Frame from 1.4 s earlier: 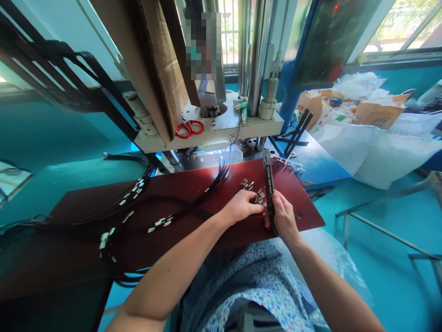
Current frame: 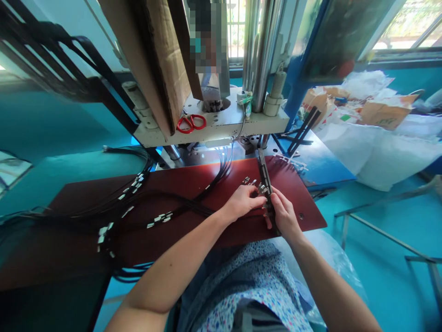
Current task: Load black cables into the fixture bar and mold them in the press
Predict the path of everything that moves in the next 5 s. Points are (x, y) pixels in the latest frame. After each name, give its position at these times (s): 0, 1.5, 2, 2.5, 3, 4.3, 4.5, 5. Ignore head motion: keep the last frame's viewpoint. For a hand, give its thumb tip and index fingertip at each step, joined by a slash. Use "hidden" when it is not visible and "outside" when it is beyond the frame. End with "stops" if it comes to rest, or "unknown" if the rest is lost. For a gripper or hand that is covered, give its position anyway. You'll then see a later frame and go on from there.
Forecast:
dark metal fixture bar: (267, 187) (263, 189) (268, 190) (266, 191) (260, 190) (262, 191) (263, 190) (260, 194)
bundle of black cables: (207, 211) (208, 210) (204, 206) (206, 207) (205, 207) (231, 208) (235, 205) (237, 209)
left hand: (267, 199)/(264, 201) (261, 192)/(256, 198) (258, 184)/(254, 185) (260, 184)/(255, 193) (258, 184)/(252, 192) (251, 176)/(247, 184) (231, 160)/(232, 171) (247, 181)/(243, 186)
right hand: (271, 194)/(263, 185) (266, 197)/(260, 186) (272, 195)/(266, 186) (271, 197)/(265, 187) (264, 198)/(258, 187) stops

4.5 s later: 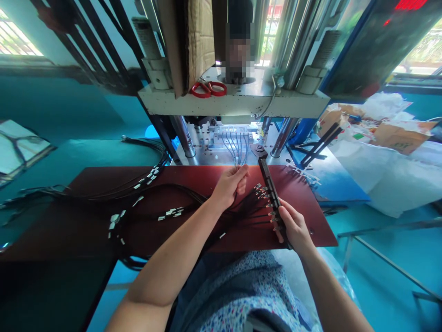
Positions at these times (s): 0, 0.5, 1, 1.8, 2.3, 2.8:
dark metal fixture bar: (273, 199) (270, 202) (261, 205) stops
bundle of black cables: (238, 163) (238, 163) (238, 163) (234, 165) (225, 150) (228, 149)
left hand: (250, 165)/(248, 176) (262, 188)/(257, 192) (252, 192)/(247, 198) (245, 157)/(246, 158) (243, 148)/(242, 147) (240, 142)/(249, 145)
right hand: (280, 208)/(272, 197) (277, 209)/(268, 198) (264, 209)/(258, 203) unknown

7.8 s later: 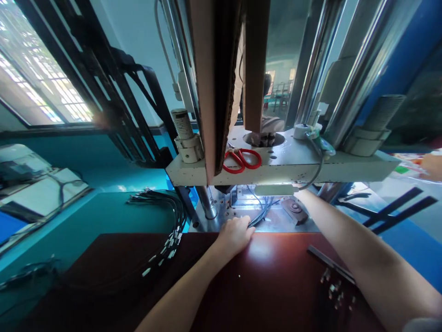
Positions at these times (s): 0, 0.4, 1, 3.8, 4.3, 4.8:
bundle of black cables: (256, 219) (250, 224) (252, 220) (244, 230) (242, 231) (250, 222)
left hand: (252, 227)/(248, 230) (260, 204)/(262, 212) (260, 205)/(263, 205) (242, 200)/(249, 191) (239, 201)/(246, 194) (246, 226)/(240, 221)

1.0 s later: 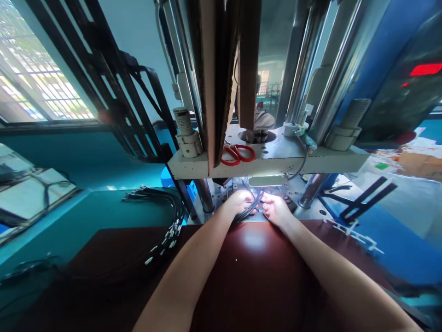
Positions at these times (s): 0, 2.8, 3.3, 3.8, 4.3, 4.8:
bundle of black cables: (247, 211) (239, 221) (238, 222) (246, 213) (253, 216) (245, 219)
left hand: (254, 197)/(257, 198) (238, 194)/(244, 185) (235, 195)/(241, 188) (241, 216)/(236, 212) (256, 226)/(247, 218) (259, 202)/(257, 189)

